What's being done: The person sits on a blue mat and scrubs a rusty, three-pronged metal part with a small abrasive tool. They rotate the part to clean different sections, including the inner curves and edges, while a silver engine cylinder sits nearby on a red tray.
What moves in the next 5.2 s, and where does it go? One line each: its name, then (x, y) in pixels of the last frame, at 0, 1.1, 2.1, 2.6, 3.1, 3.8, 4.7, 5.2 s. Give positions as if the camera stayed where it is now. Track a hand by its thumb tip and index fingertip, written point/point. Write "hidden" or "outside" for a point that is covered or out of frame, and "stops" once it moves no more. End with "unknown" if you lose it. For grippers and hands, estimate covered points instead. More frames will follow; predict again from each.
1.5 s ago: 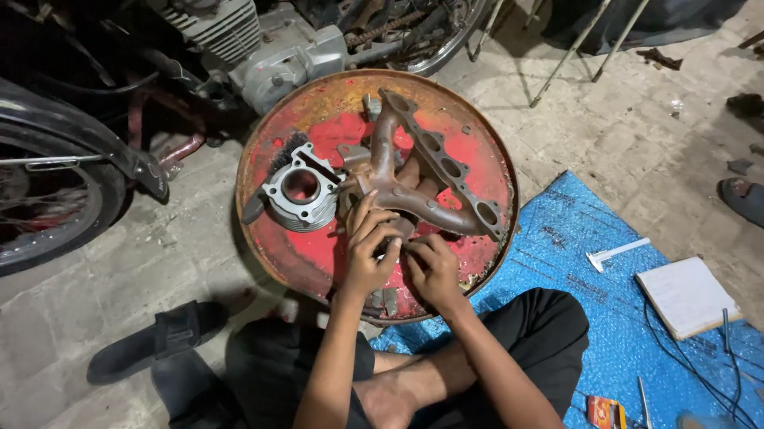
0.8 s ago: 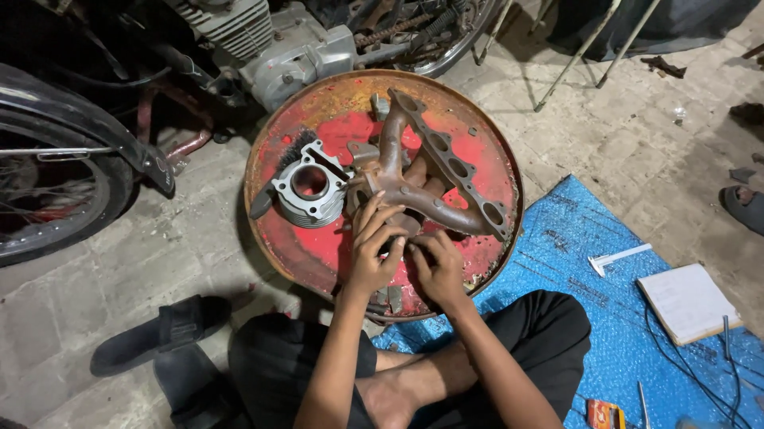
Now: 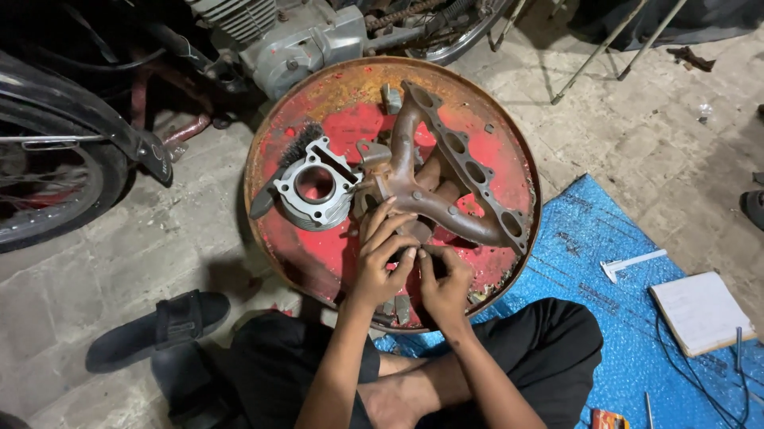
right hand: (421, 254)/(421, 250) (427, 243)/(427, 244) (425, 253)/(425, 248) (426, 254)/(424, 251) (424, 254)/(426, 247) (428, 248)/(427, 245) (428, 246)/(428, 241) (432, 243)/(432, 240)

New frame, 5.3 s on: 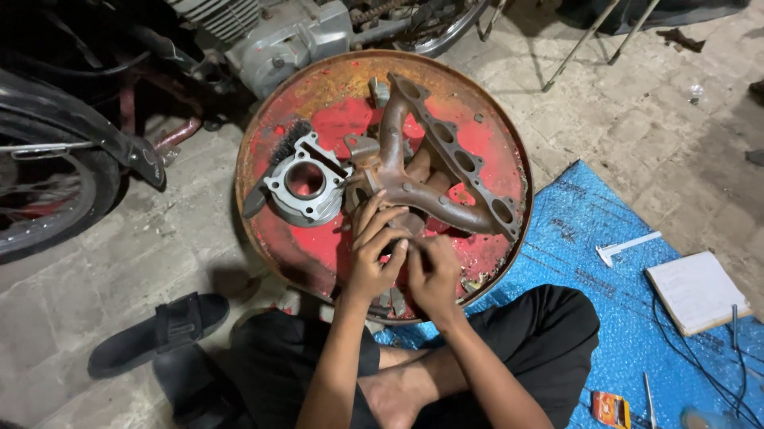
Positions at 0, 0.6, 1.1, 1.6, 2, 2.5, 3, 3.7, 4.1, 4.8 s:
small piece of sandpaper: (413, 240) (424, 232) (423, 234) (422, 233) (430, 225) (424, 232) (415, 241) (422, 232) (418, 238) (423, 230)
right hand: (412, 245)/(409, 242) (422, 235)/(422, 234) (422, 239)/(422, 236) (421, 239)/(419, 237) (428, 232)/(427, 227) (421, 237)/(424, 233) (412, 244)/(414, 236) (421, 237)/(420, 230) (416, 243)/(414, 236) (423, 235)/(422, 229)

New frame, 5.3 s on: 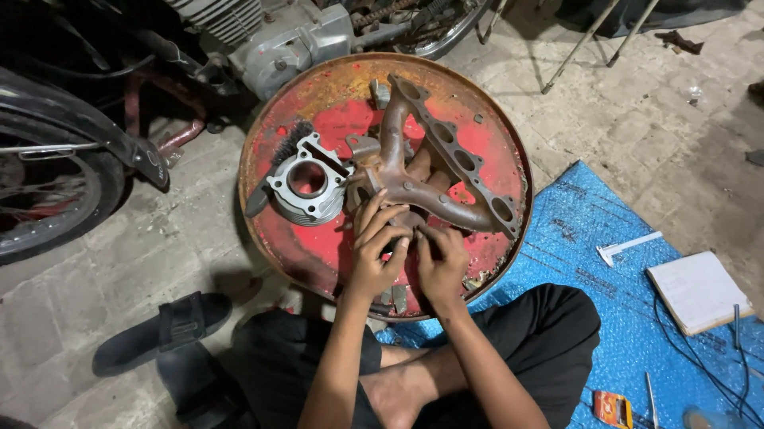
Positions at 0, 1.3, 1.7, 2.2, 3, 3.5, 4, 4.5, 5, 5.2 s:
right hand: (419, 237)/(418, 230) (425, 239)/(425, 233) (422, 239)/(418, 231) (423, 244)/(412, 224) (423, 261)/(426, 255) (424, 277)/(421, 269) (415, 286)/(415, 273) (423, 275)/(425, 260) (412, 292)/(414, 283) (406, 284)/(419, 275)

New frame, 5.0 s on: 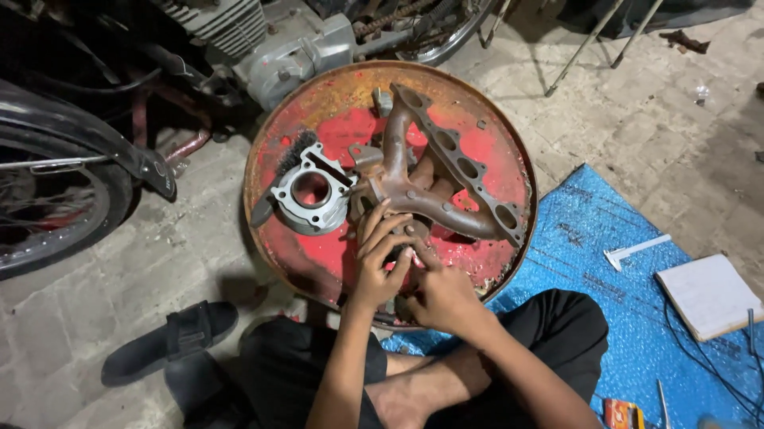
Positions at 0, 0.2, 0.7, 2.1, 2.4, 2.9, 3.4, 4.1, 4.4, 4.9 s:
right hand: (415, 301)/(417, 291) (409, 293)/(422, 283) (422, 284)/(432, 273) (412, 299)/(423, 285) (417, 290)/(423, 271) (422, 279)/(413, 234) (418, 292)/(414, 245) (416, 270)/(417, 225) (412, 287)/(415, 239) (412, 290)/(423, 235)

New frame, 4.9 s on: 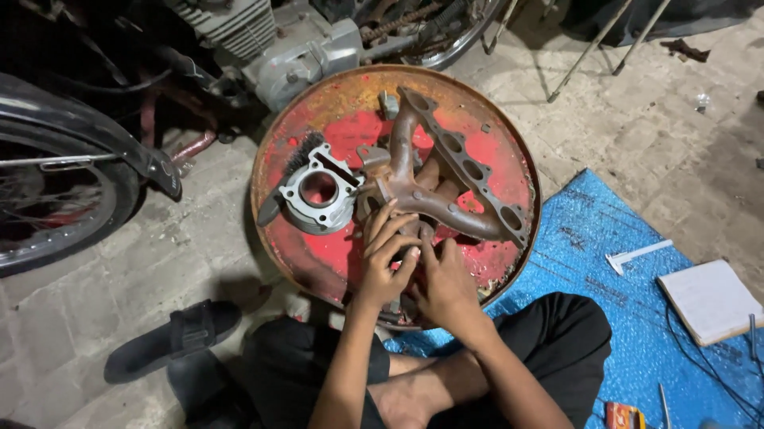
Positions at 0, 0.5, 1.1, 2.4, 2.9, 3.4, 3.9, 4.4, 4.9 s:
right hand: (415, 289)/(427, 234) (420, 276)/(418, 235) (428, 265)/(425, 227) (423, 261)/(419, 224) (419, 277)/(417, 236) (418, 284)/(413, 257) (416, 294)/(416, 267) (413, 285)/(419, 252) (424, 268)/(430, 227)

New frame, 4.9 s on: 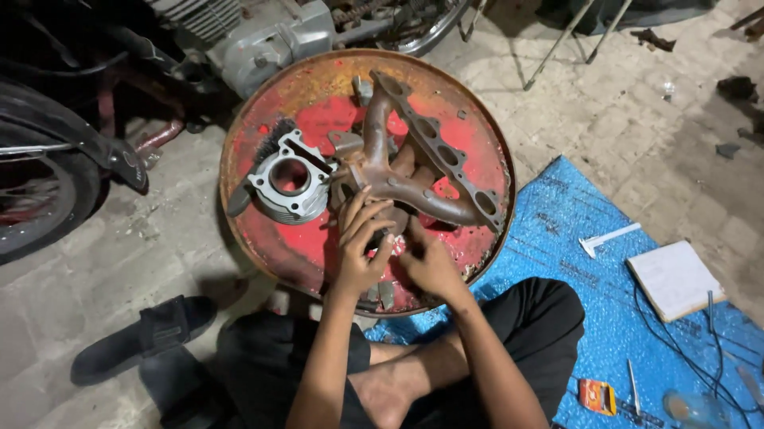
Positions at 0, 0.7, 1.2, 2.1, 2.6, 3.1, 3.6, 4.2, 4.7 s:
small piece of sandpaper: (413, 220) (413, 221) (402, 214) (394, 236) (395, 197) (372, 170) (380, 173) (380, 185) (379, 173)
right hand: (398, 261)/(404, 221) (404, 258)/(408, 225) (396, 260)/(398, 218) (397, 255)/(389, 238) (397, 203)/(397, 199) (375, 176)/(378, 177) (380, 179)/(386, 180) (385, 186)/(384, 187) (383, 178)/(380, 175)

